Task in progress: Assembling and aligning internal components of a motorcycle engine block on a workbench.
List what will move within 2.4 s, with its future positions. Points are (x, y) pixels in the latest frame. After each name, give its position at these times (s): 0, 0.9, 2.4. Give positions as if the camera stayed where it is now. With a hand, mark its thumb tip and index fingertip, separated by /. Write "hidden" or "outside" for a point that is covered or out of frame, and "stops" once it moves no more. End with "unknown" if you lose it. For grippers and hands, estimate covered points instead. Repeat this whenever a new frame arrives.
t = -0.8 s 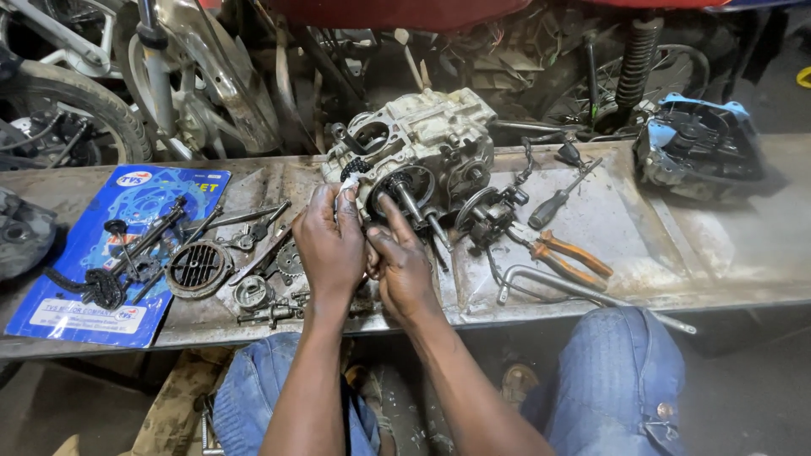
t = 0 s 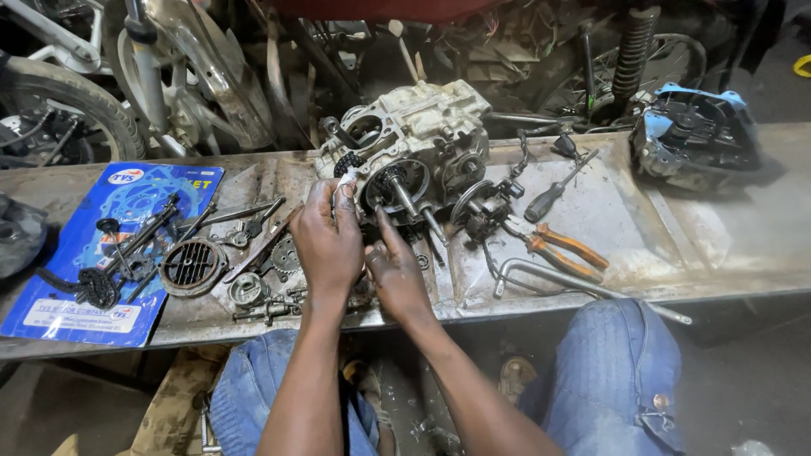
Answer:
left hand: (342, 187)/(354, 196) (344, 188)/(360, 195) (360, 189)/(370, 204)
right hand: (374, 251)/(382, 207) (374, 256)/(372, 215) (418, 258)/(407, 219)

